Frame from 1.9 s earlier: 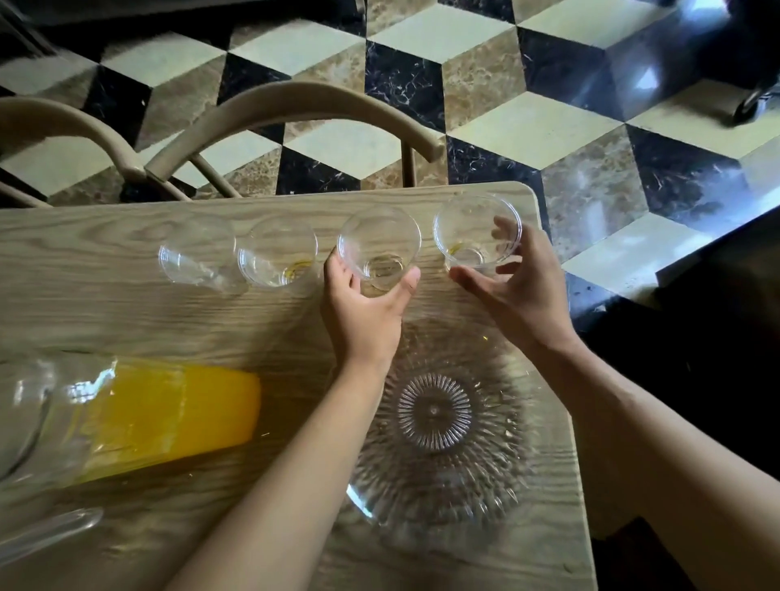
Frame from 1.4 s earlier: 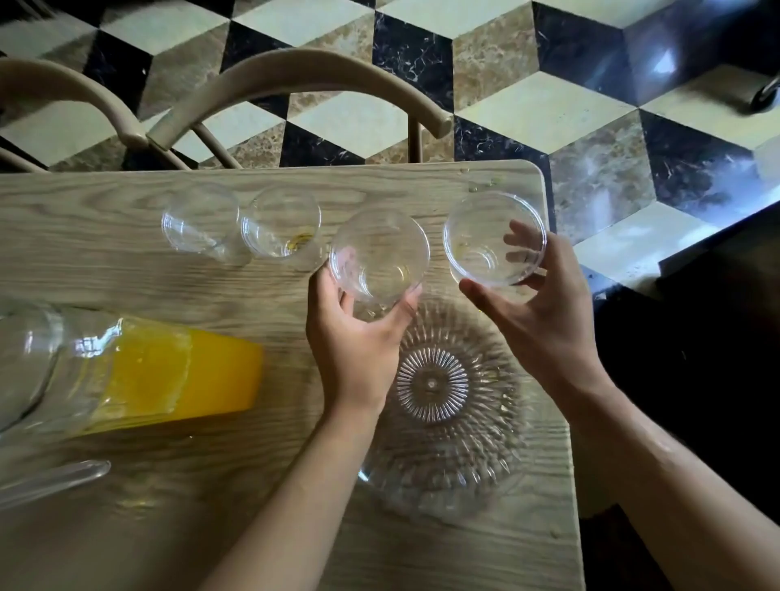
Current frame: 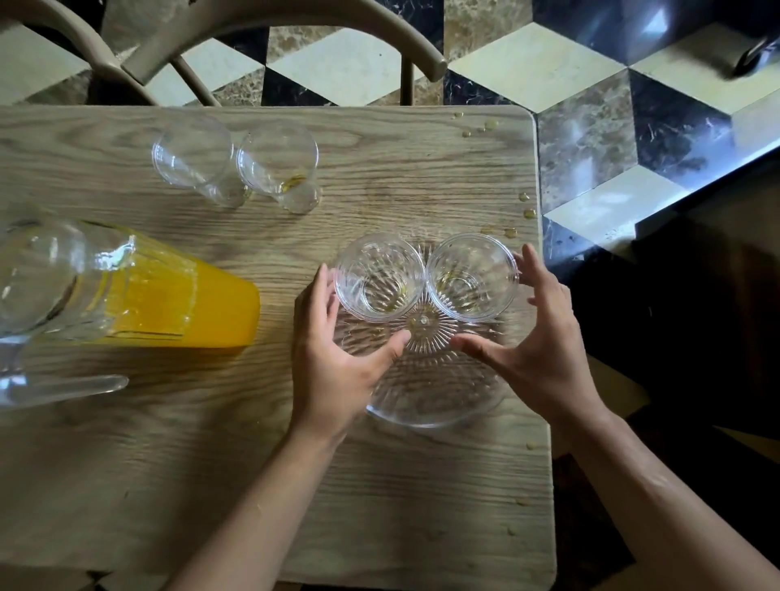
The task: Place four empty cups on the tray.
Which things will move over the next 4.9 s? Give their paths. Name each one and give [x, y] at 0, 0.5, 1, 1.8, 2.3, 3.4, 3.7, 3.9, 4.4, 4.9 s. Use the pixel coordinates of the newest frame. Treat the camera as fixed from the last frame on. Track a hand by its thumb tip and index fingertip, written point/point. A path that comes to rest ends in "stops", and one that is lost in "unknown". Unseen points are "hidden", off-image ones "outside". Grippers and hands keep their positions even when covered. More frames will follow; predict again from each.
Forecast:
clear plastic cup: [280, 163] [280, 163] [280, 163] [311, 180] [281, 165] [486, 285] [491, 380] [492, 384] [480, 373] [473, 370]
clear plastic cup: [196, 157] [196, 157] [196, 157] [232, 176] [210, 162] [226, 317] [324, 379] [369, 369] [378, 359] [382, 358]
left hand: [412, 334]/[328, 266] [373, 321]/[237, 226] outside [231, 229]/[197, 169] [223, 199]/[196, 158] [286, 409]/[193, 301] [376, 436]/[310, 366] [396, 423]/[346, 357] [390, 409]/[353, 348] [397, 402]/[352, 343]
right hand: [453, 337]/[524, 249] [464, 315]/[538, 173] [272, 178]/outside [342, 225]/[322, 161] [285, 201]/[293, 138] [447, 393]/[503, 238] [466, 449]/[507, 344] [465, 432]/[510, 352] [455, 413]/[499, 347] [453, 411]/[495, 347]

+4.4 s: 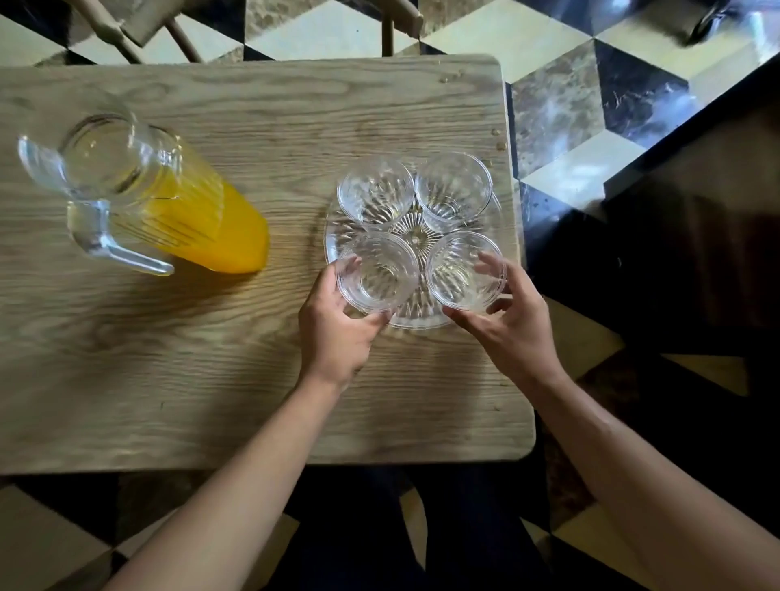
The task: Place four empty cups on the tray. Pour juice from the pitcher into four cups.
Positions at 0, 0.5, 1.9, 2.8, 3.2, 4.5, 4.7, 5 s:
glass pitcher of orange juice: [165, 199] [165, 199] [165, 199] [165, 199] [165, 199] [181, 189] stops
left hand: [389, 317]/[355, 265] [395, 310]/[352, 263] [391, 307]/[343, 260] [375, 360]/[307, 302] [312, 391]/[241, 344] [197, 270]/[192, 183] [197, 272]/[200, 186] [198, 270]/[204, 190]
right hand: [445, 308]/[480, 255] [444, 308]/[476, 255] [455, 307]/[479, 256] [477, 346]/[525, 275] [435, 375]/[453, 326] [139, 249]/[143, 250] [135, 253]/[143, 253] [137, 258]/[137, 254]

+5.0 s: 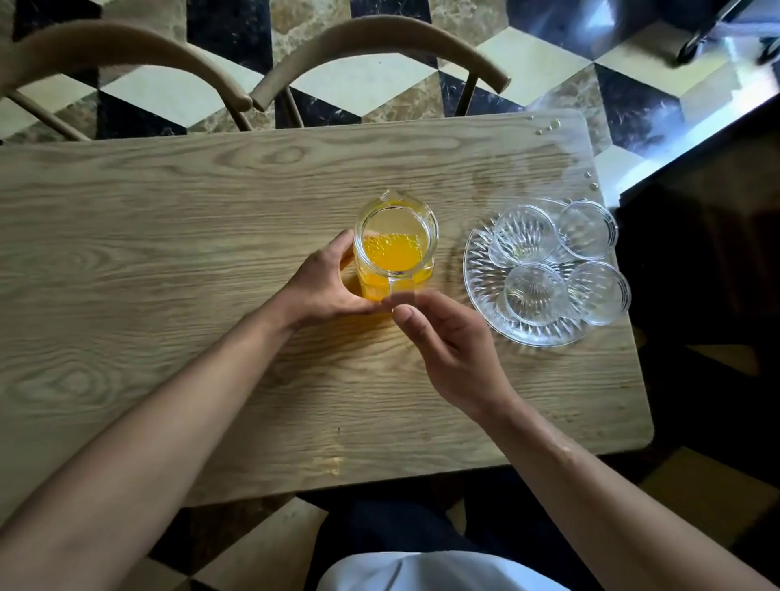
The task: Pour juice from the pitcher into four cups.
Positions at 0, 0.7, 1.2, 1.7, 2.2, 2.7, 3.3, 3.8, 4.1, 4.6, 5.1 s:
glass pitcher of orange juice: [395, 250] [402, 284] [553, 384] [734, 450] [755, 365] [742, 337] [704, 316] [698, 312] [708, 308] [716, 301] [718, 299]
left hand: [389, 311]/[376, 242] [403, 345]/[374, 282] [543, 422]/[493, 378] [712, 473]/[653, 428] [729, 399]/[670, 363] [736, 373]/[674, 343] [723, 337]/[650, 331] [724, 326]/[651, 323] [740, 321]/[660, 315] [749, 309]/[670, 312] [739, 313]/[681, 312]
right hand: [401, 311]/[390, 306] [440, 332]/[425, 343] [663, 430]/[623, 447] outside outside outside [757, 287]/[759, 315] [721, 270]/[729, 300] [716, 263]/[727, 296] [703, 254]/[728, 285] [695, 250]/[722, 282]

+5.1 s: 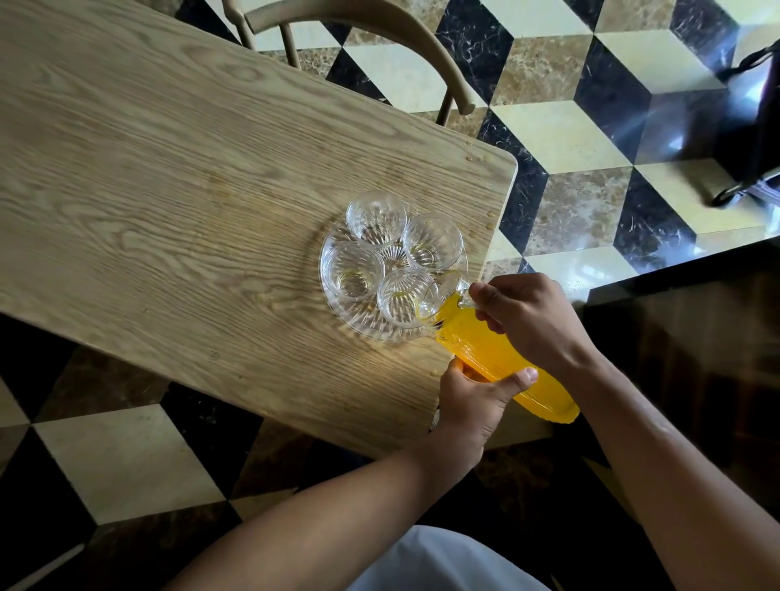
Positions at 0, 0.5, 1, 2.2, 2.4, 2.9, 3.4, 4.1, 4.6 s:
glass pitcher of orange juice: [501, 351] [503, 352] [504, 355] [508, 364] [507, 362] [506, 364] [504, 358] [490, 348] [537, 333]
left hand: [529, 382]/[496, 366] [546, 377]/[497, 362] [549, 379]/[499, 368] [554, 386]/[506, 378] [555, 385]/[507, 377] [553, 388]/[505, 377] [542, 378]/[491, 372] [525, 374]/[470, 360] [559, 345]/[500, 351]
right hand: [472, 280]/[480, 319] [469, 278]/[477, 318] [466, 280]/[476, 320] [470, 280]/[479, 322] [468, 278]/[477, 320] [464, 280]/[475, 322] [464, 274]/[473, 318] [480, 275]/[483, 320] [523, 264]/[538, 306]

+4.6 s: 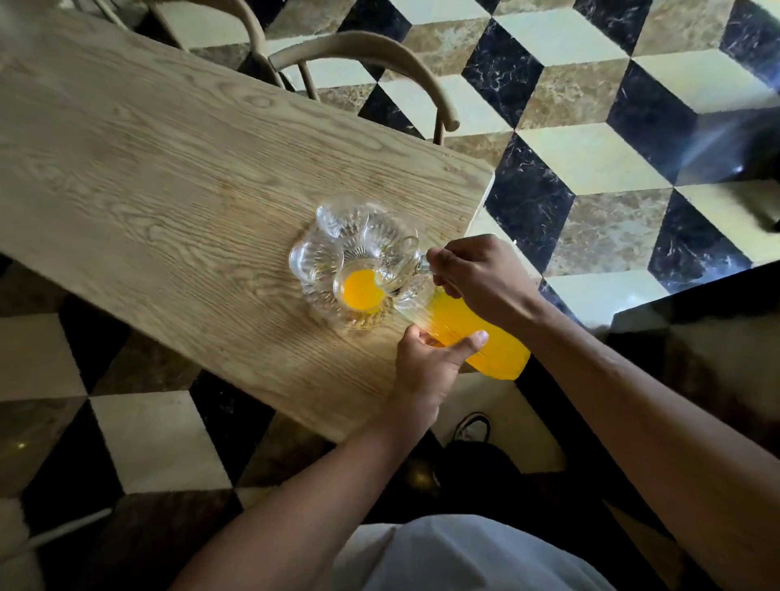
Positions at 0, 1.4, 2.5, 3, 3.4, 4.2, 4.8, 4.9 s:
glass pitcher of orange juice: [459, 317] [484, 251] [473, 241] stops
left hand: [488, 332]/[444, 341] [525, 248]/[480, 296] [505, 240]/[479, 278] [503, 239]/[474, 277] [503, 236]/[478, 276] [511, 226]/[484, 274] [507, 221]/[478, 274] [507, 226]/[478, 274]
right hand: [432, 246]/[442, 284] [442, 192]/[460, 221] [409, 193]/[429, 217] [402, 193]/[425, 215] [402, 188]/[423, 211] stops

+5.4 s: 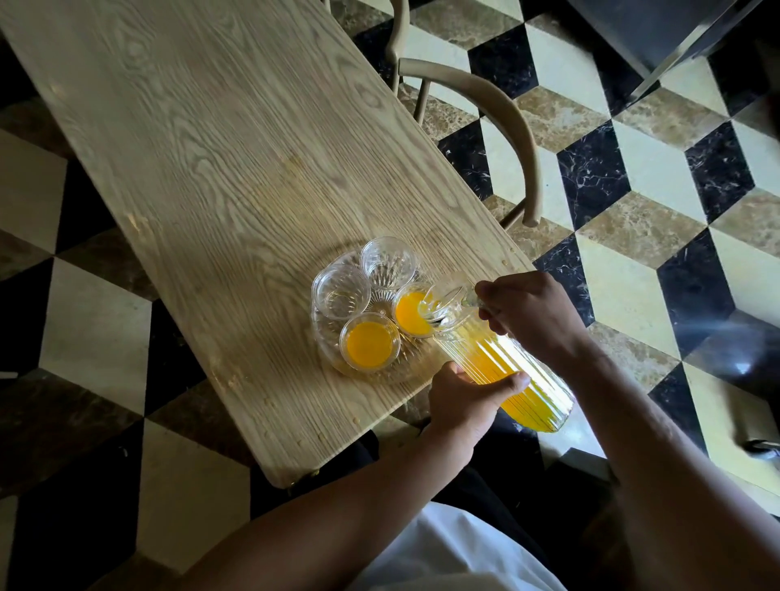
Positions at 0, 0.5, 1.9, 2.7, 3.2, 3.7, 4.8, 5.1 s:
glass pitcher of orange juice: [497, 358] [505, 326] [490, 280] [482, 278] stops
left hand: [526, 372]/[478, 385] [547, 331]/[489, 353] [528, 277]/[489, 306] [518, 269]/[491, 301] [522, 270]/[493, 302] [521, 271]/[500, 307] [522, 273]/[504, 307] [523, 265]/[491, 309]
right hand: [481, 281]/[485, 318] [481, 252]/[490, 288] [440, 222]/[461, 251] [420, 220]/[440, 244] [419, 218]/[436, 237] [420, 218]/[440, 246] [417, 220]/[433, 238] [419, 215]/[435, 236]

